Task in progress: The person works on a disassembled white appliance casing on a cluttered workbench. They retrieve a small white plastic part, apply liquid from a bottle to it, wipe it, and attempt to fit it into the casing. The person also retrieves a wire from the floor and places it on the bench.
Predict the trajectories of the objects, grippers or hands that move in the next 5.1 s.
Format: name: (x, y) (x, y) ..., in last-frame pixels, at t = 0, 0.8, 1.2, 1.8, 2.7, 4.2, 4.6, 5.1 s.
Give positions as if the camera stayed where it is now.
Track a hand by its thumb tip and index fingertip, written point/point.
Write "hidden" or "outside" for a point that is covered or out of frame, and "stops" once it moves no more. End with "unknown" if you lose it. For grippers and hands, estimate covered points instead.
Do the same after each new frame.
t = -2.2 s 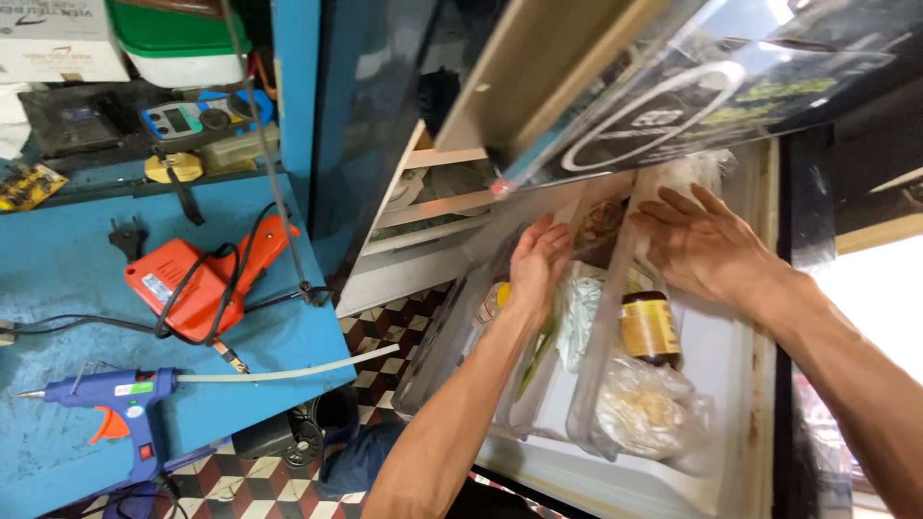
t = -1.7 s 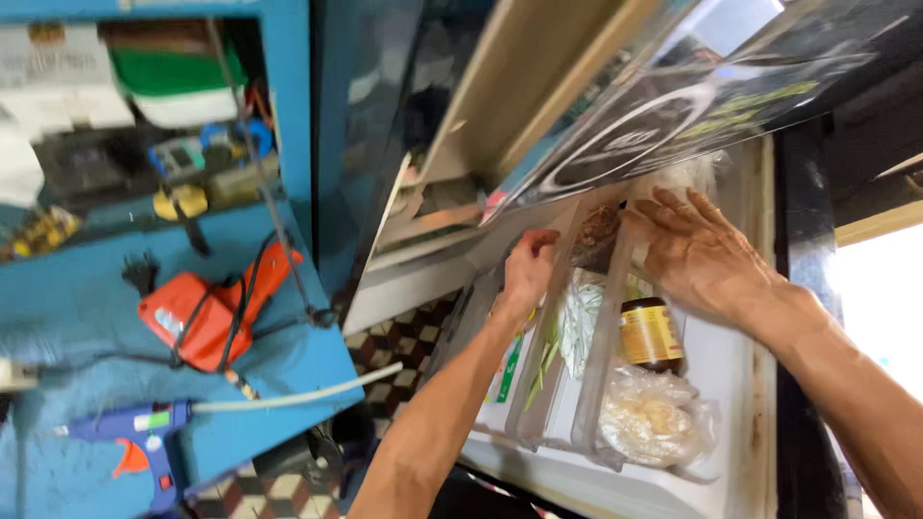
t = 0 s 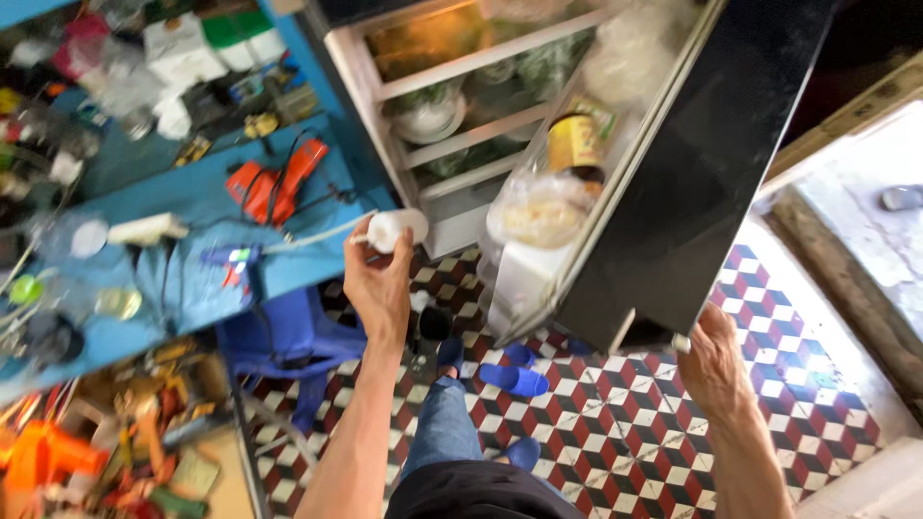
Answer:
black refrigerator door: (671, 173) (499, 229) (530, 215) stops
white squeeze bottle with nozzle: (394, 229) (428, 378) (463, 358) (518, 324) (546, 329) outside outside outside
short thin wire: hidden hidden hidden hidden (566, 337) outside outside (209, 486)
left hand: (409, 232)/(384, 218) (439, 389)/(416, 368) (474, 368)/(452, 349) (527, 333)/(511, 319) (555, 336)/(540, 323) outside outside outside
right hand: (684, 304)/(664, 274) (447, 190)/(447, 188) unknown

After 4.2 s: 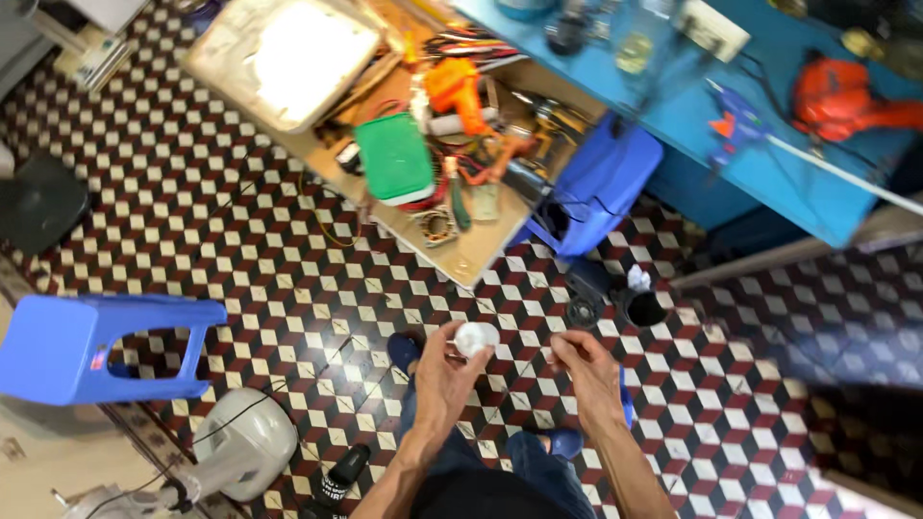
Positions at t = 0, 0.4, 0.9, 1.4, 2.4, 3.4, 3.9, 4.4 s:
white squeeze bottle with nozzle: (475, 340) (307, 301) (216, 192) (215, 106) (279, 70) (314, 70) (300, 35) (307, 47)
small white plastic part: hidden hidden hidden hidden hidden (309, 23) outside outside
short thin wire: (549, 350) (460, 194) (444, 171) hidden hidden hidden hidden hidden
left hand: (490, 352)/(462, 323) (319, 309)/(296, 288) (223, 199)/(210, 180) (224, 105)/(216, 100) (299, 45)/(309, 40) (301, 17)/(307, 27) outside outside
right hand: (559, 343)/(556, 338) (457, 211)/(458, 212) (437, 178)/(440, 179) (335, 127)/(347, 131) (259, 66)/(297, 71) (295, 68)/(329, 69) (278, 33)/(320, 32) (285, 45)/(327, 47)

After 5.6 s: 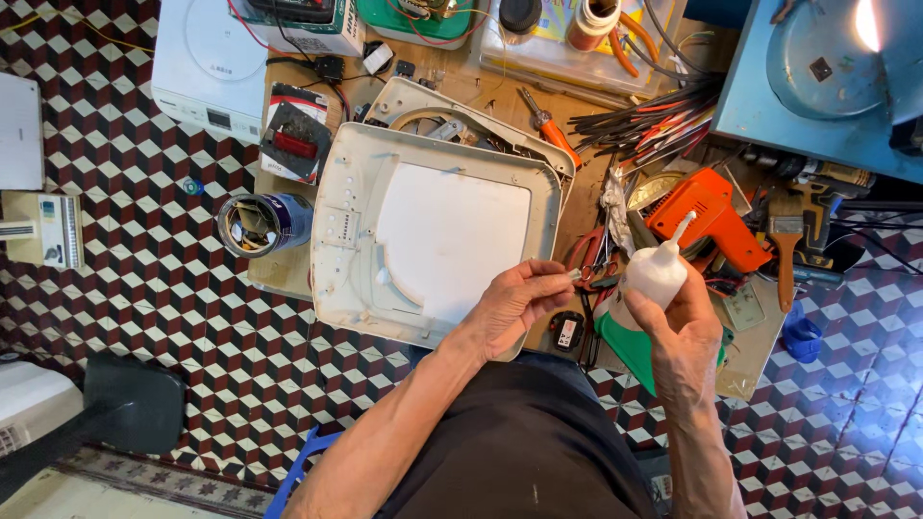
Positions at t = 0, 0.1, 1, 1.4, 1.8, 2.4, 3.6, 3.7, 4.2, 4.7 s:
white squeeze bottle with nozzle: (652, 280) (653, 282) (664, 282) (701, 284) (704, 257) (698, 246) (696, 251) (692, 250) (699, 245) (704, 249)
small white plastic part: (574, 274) (591, 275) (591, 258) (589, 213) (636, 160) (646, 163) (650, 175) (651, 177) hidden hidden
left hand: (559, 276)/(561, 269) (573, 281)/(576, 268) (589, 267)/(585, 255) (587, 221)/(581, 207) (624, 166)/(628, 148) (633, 170)/(640, 153) (634, 184)/(640, 168) (633, 188)/(636, 172) (578, 203)/(580, 200) (615, 205)/(619, 190)
right hand: (636, 297)/(657, 256) (640, 298)/(654, 258) (655, 300)/(670, 256) (682, 300)/(724, 257) (688, 274)/(708, 231) (677, 254)/(699, 219) (674, 266)/(703, 228) (670, 262)/(700, 221) (673, 260)/(723, 227) (675, 264)/(730, 228)

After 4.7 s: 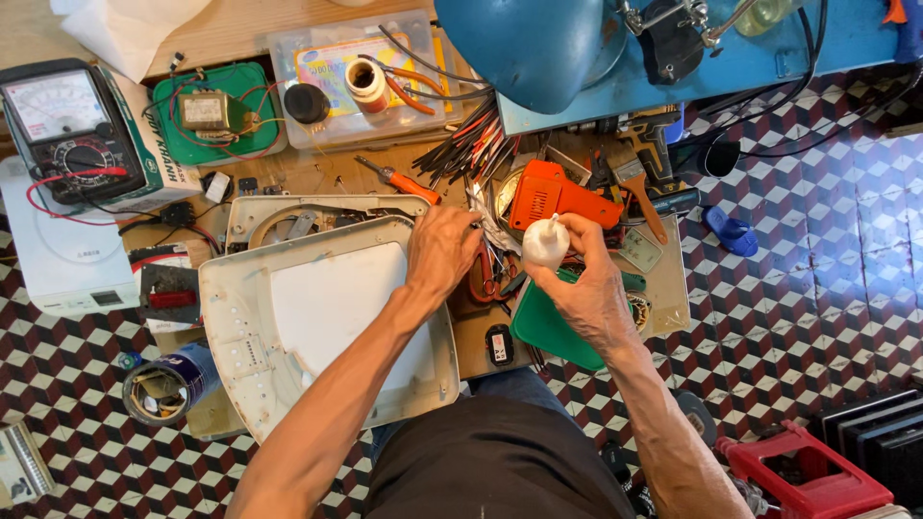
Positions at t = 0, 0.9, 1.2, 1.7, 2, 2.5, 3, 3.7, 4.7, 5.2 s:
white squeeze bottle with nozzle: (545, 245) (463, 323) (452, 328) (487, 294) (507, 284) (544, 273) (525, 258) (567, 288) (546, 233) (542, 221)
small white plastic part: hidden hidden hidden hidden hidden hidden hidden hidden (451, 158) (467, 141)
left hand: (477, 235)/(475, 221) (428, 245)/(441, 233) (409, 245)/(423, 244) (368, 111)/(381, 116) (463, 157)/(472, 159) (511, 87)/(502, 83) (513, 285)/(527, 221) (445, 262)/(450, 251) (445, 173)/(443, 159) (462, 152)/(454, 143)
right hand: (528, 268)/(558, 220) (455, 268)/(434, 258) (435, 263)/(418, 275) (480, 244)/(468, 244) (510, 241)/(497, 235) (566, 264)/(559, 247) (552, 250)/(544, 232) (541, 302)/(576, 268) (529, 263)/(551, 205) (527, 238)/(532, 203)

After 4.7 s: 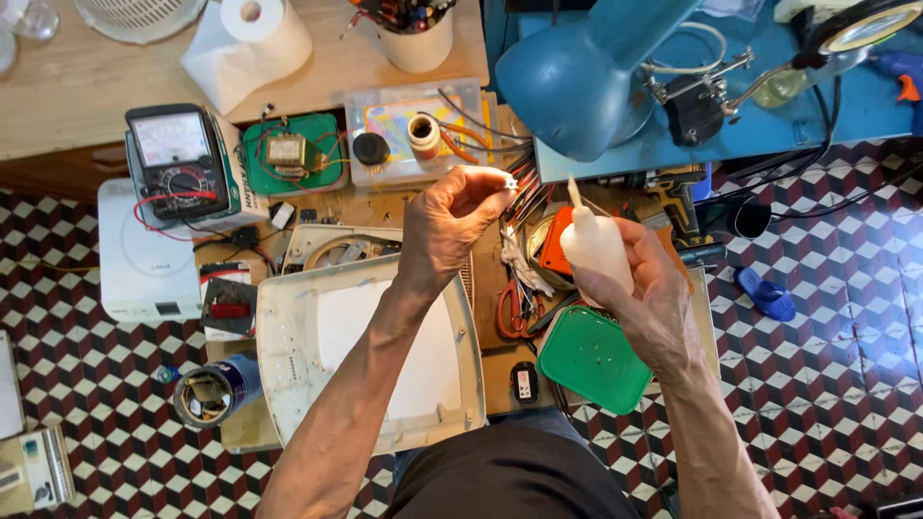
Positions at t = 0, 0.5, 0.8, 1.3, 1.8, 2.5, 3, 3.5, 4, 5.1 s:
white squeeze bottle with nozzle: (596, 251) (592, 240) (590, 240) (593, 239) (615, 225) (613, 195) (564, 296) (563, 338) (570, 347) (590, 380)
small white plastic part: (511, 183) (524, 169) (525, 172) (528, 174) (535, 174) (543, 153) (494, 257) (490, 293) (490, 309) (509, 310)
left hand: (505, 196)/(503, 184) (519, 178)/(513, 171) (522, 177)/(515, 169) (523, 179)/(518, 169) (529, 181)/(525, 167) (537, 156)/(539, 144) (488, 263)/(490, 250) (483, 301)/(487, 288) (484, 314)/(487, 301) (499, 316)/(502, 300)
right hand: (582, 276)/(598, 227) (580, 253)/(580, 225) (581, 250)/(579, 227) (583, 248)/(582, 228) (605, 238)/(606, 211) (597, 210)/(604, 175) (551, 315)/(562, 270) (546, 361)/(562, 308) (558, 373)/(571, 314) (566, 407)/(597, 346)

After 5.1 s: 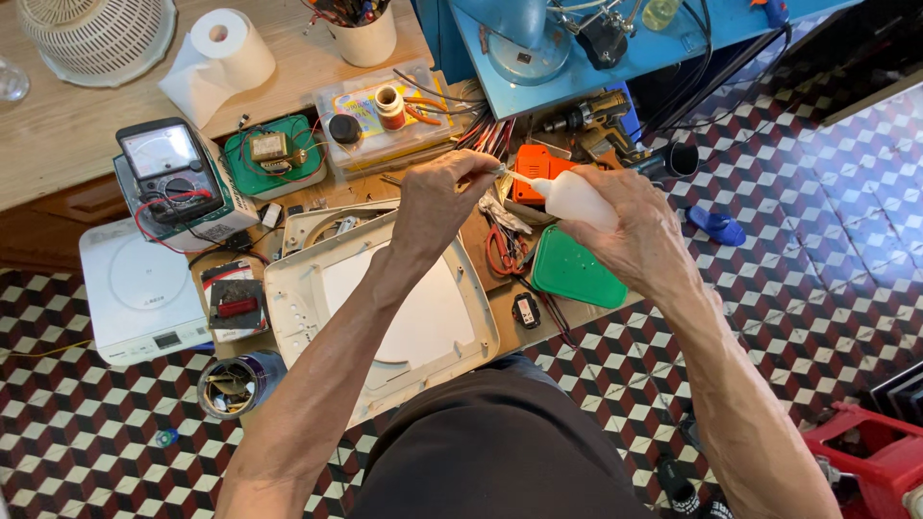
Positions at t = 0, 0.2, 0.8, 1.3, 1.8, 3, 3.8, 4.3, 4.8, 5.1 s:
white squeeze bottle with nozzle: (580, 200) (571, 209) (567, 208) (566, 205) (566, 208) (563, 203) (502, 247) (467, 223) stops
small white plastic part: (500, 169) (498, 176) (496, 172) (496, 170) (495, 174) (494, 176) (455, 218) (427, 218) (407, 223) (386, 233)
left hand: (494, 175)/(493, 163) (492, 182)/(489, 171) (494, 181)/(490, 165) (495, 178)/(491, 168) (495, 179)/(487, 171) (493, 185)/(492, 174) (451, 225)/(450, 216) (417, 228)/(422, 218) (397, 236)/(403, 225) (378, 246)/(382, 237)
right hand: (567, 228)/(578, 171) (558, 234)/(574, 179) (552, 233)/(570, 180) (550, 232)/(565, 184) (551, 234)/(564, 183) (548, 231)/(563, 178) (492, 261)/(513, 232) (466, 238)/(475, 209) (480, 247)/(496, 213) (494, 292)/(508, 259)

